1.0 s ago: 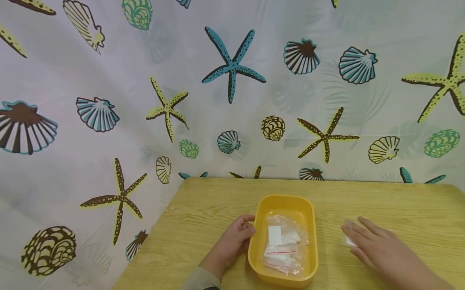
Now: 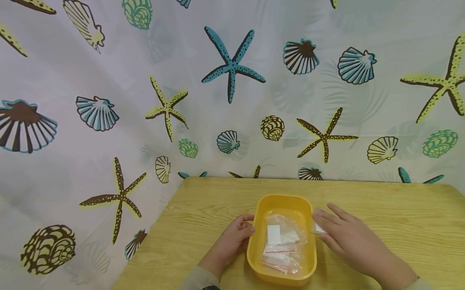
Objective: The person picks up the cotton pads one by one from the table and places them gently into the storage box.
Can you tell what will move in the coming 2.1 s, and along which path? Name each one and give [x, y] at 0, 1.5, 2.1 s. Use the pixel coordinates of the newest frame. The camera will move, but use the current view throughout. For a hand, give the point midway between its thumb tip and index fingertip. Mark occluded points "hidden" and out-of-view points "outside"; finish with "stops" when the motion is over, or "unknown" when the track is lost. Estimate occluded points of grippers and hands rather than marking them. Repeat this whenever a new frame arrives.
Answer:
white square cotton pad: [318, 225] [282, 236] [282, 236]
right hand: [294, 217] [265, 211] unknown

